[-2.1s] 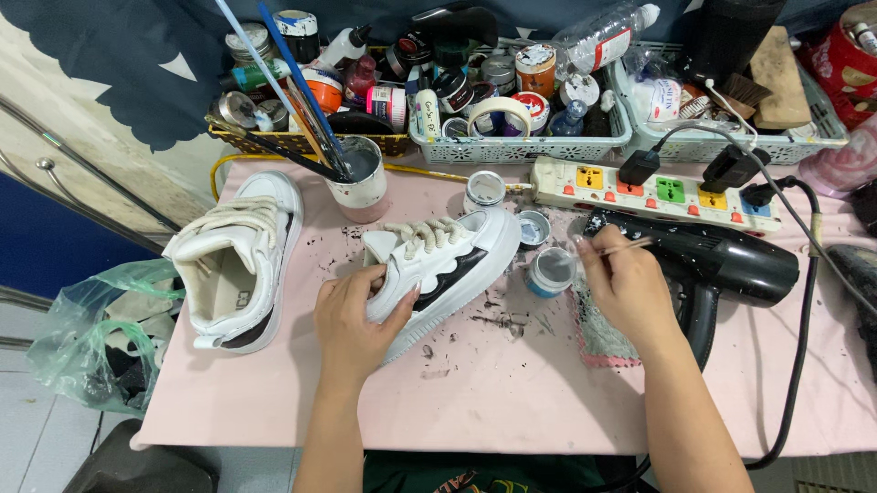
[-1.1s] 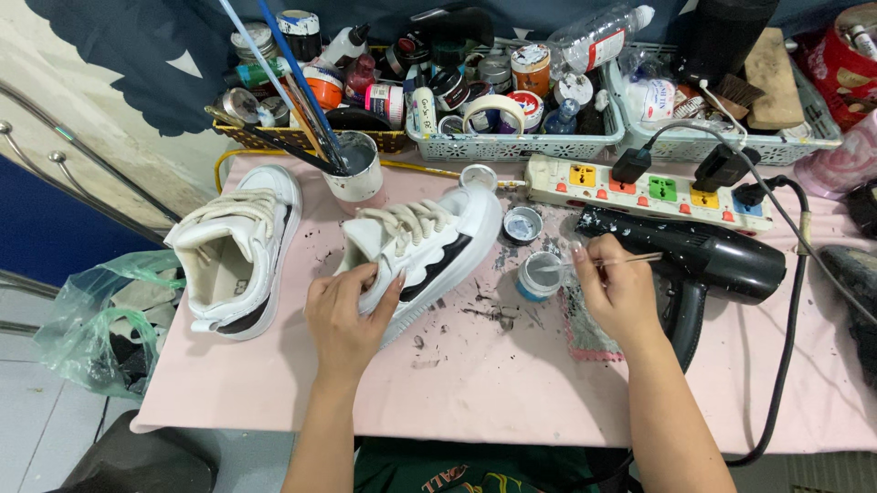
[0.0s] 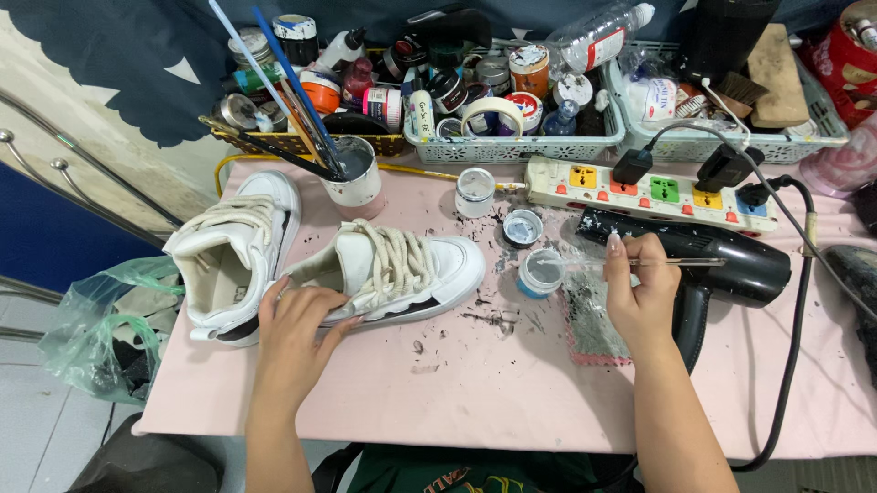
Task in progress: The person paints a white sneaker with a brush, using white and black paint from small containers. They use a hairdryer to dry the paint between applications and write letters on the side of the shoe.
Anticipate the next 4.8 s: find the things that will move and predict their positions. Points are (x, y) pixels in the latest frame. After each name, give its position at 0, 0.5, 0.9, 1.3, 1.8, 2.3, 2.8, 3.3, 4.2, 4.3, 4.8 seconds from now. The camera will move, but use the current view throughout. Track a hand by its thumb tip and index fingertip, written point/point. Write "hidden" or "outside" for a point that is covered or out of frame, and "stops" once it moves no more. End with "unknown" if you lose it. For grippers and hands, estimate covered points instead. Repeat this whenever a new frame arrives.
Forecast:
thin clear-handled paintbrush: (637, 262) (596, 212) (586, 221) (588, 221) (589, 221) (600, 220) (586, 227) (590, 228) (589, 228) (600, 219) (641, 202)
small white paint jar: (474, 192) (474, 192) (480, 187) (483, 186) (482, 185) (487, 198) (498, 202) (492, 205) (468, 209) stops
left hand: (358, 323)/(341, 299) (482, 251)/(455, 192) (492, 227)/(454, 152) (490, 212)/(457, 140) (481, 210)/(466, 159) (491, 223)/(472, 177) (501, 224)/(487, 173) (503, 227)/(471, 170) (512, 269)/(508, 218) (520, 305)/(517, 239) (491, 269)/(453, 227)
right hand: (612, 242)/(620, 263) (568, 212)/(576, 223) (556, 222)/(568, 226) (552, 223)/(565, 229) (561, 218)/(573, 225) (561, 215)/(575, 225) (556, 225)/(570, 231) (554, 227)/(569, 231) (564, 220)/(577, 227) (573, 215)/(582, 223) (639, 190)/(638, 202)

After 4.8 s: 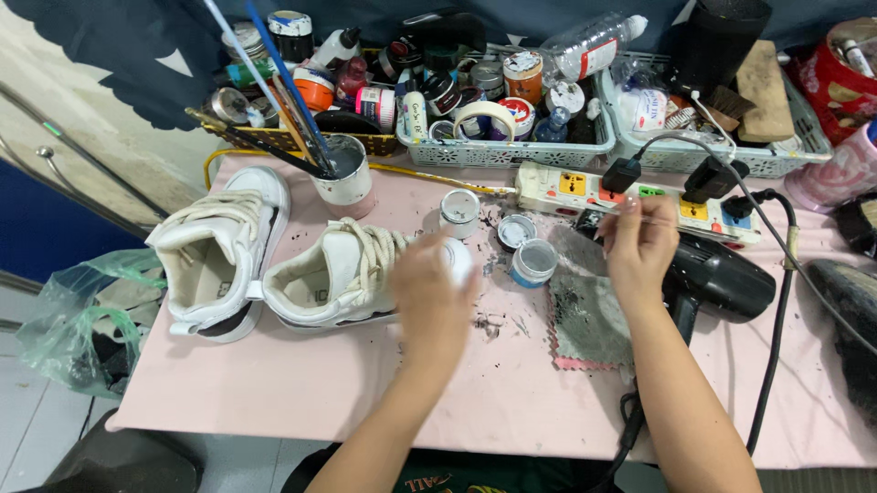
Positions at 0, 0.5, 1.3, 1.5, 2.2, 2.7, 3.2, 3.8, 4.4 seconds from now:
white sneaker with black side panel: (354, 275) (370, 279) (397, 297) stops
thin clear-handled paintbrush: (630, 212) (652, 231) (598, 362) (599, 356) (583, 373) (557, 395) (537, 410) (544, 386) (551, 388)
left hand: (480, 274)/(443, 231) (383, 272)/(353, 280) (409, 243)/(383, 247) stops
right hand: (628, 201)/(627, 212) (654, 222)/(649, 224) (597, 355)/(588, 361) (586, 345)/(581, 352) (569, 361)/(564, 366) (531, 376)/(535, 384) (514, 386)/(517, 394) (524, 366)/(523, 374) (530, 372)/(530, 374)

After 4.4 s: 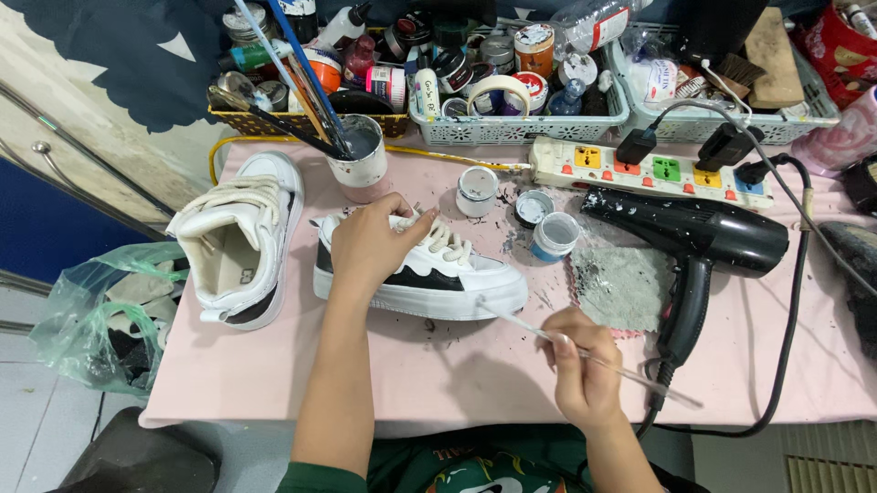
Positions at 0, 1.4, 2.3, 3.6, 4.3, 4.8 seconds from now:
thin clear-handled paintbrush: (586, 355) (623, 319) (646, 323) (626, 291) (629, 262) (619, 360)
right hand: (565, 340)/(564, 343) (607, 297)/(599, 317) (627, 298)/(616, 320) (631, 304)/(631, 298) (625, 281)/(620, 268) (670, 286)/(705, 276)

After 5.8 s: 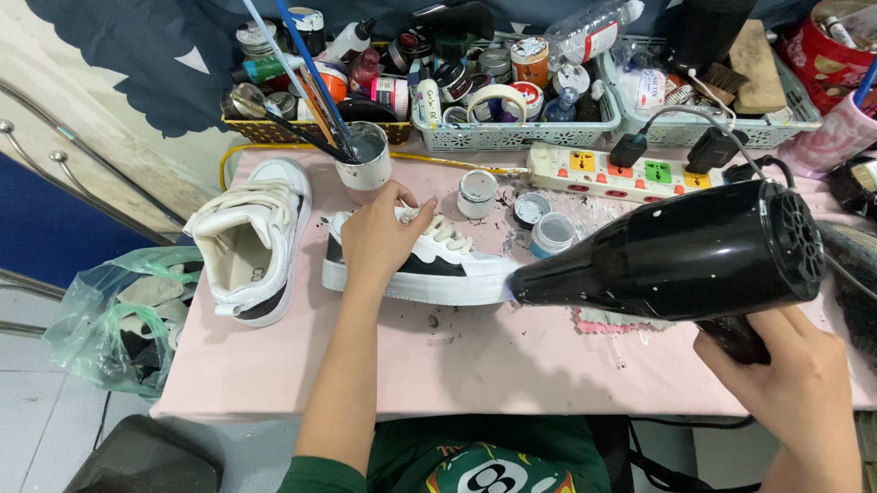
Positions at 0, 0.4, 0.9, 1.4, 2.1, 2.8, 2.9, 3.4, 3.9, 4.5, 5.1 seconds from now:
white sneaker with black side panel: (422, 262) (422, 260) (420, 262) (421, 262) (420, 262) (420, 263) (419, 262) (419, 262) (423, 266) (422, 269) (389, 246)
black hairdryer: (699, 256) (672, 262) (680, 253) (685, 269) (678, 262) (678, 281) (695, 280) (689, 257) (710, 231) (717, 241) (704, 239)
left hand: (433, 206)/(407, 208) (432, 206)/(406, 207) (433, 205)/(407, 207) (433, 205)/(407, 207) (434, 207)/(408, 208) (432, 206)/(406, 207) (431, 206)/(406, 207) (432, 207)/(406, 208) (433, 208)/(407, 212) (427, 212)/(406, 219) (378, 209)/(335, 206)
right hand: (703, 333)/(722, 295) (675, 335)/(695, 309) (686, 328)/(705, 294) (691, 339)/(708, 310) (684, 332)/(701, 305) (685, 349)/(705, 329) (701, 348)/(722, 323) (692, 331)/(712, 303) (688, 303)/(712, 277) (698, 291)/(742, 283) (682, 289)/(716, 279)

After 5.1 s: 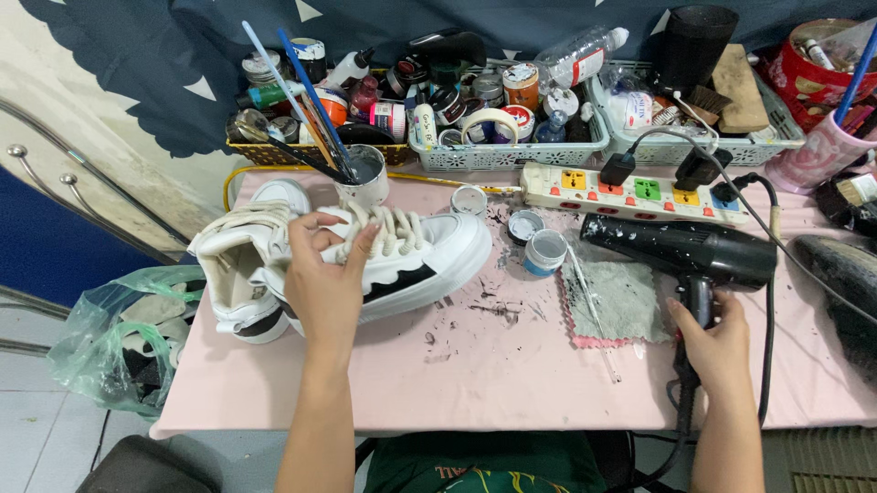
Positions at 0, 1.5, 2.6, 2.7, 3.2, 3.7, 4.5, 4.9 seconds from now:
white sneaker with black side panel: (384, 263) (451, 241) (490, 292) (485, 288) (444, 275) (427, 281) (422, 281) (426, 272)
left hand: (373, 227)/(331, 224) (449, 335)/(375, 242) (433, 294)/(381, 226) (426, 284)/(357, 235) (388, 249)/(394, 215) (387, 257)/(391, 233) (415, 213)/(403, 189) (442, 199)/(434, 186)
right hand: (672, 304)/(705, 295) (443, 335)/(488, 273) (516, 341)/(542, 297) (507, 340)/(541, 299) (429, 365)/(489, 316) (445, 364)/(469, 317) (445, 306)/(442, 254) (456, 271)/(450, 240)

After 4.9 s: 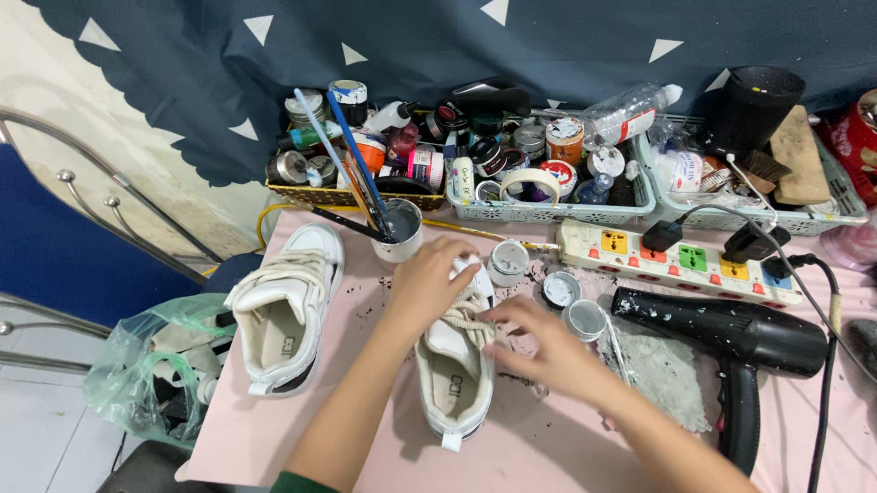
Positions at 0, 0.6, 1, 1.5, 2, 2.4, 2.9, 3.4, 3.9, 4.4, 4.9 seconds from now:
cup holding paintbrushes: (397, 230) (397, 230) (397, 230) (397, 230) (397, 230) (402, 233) (384, 224) (383, 225) (376, 215) (409, 244) (409, 244)
black paint jar with white and blue lid: (348, 101) (348, 101) (348, 101) (348, 101) (348, 101) (348, 101) (348, 101) (348, 89) (402, 150) (567, 329) (613, 417)
left hand: (479, 266)/(471, 251) (516, 186)/(507, 143) (512, 203)/(522, 162) (508, 289)/(510, 224) (414, 267)/(351, 241) (424, 252)/(373, 225) (410, 234)/(348, 226) (408, 231)/(341, 225) (410, 248)/(340, 238) (582, 374)/(539, 302) (609, 476)/(620, 427)
right hand: (491, 349)/(486, 315) (561, 232)/(554, 185) (603, 225)/(599, 193) (570, 340)/(592, 269) (541, 308)/(584, 249) (505, 297)/(527, 250) (407, 161)/(401, 134) (332, 90)/(376, 53) (406, 149)/(418, 128) (563, 322)/(575, 288) (637, 449)/(608, 386)

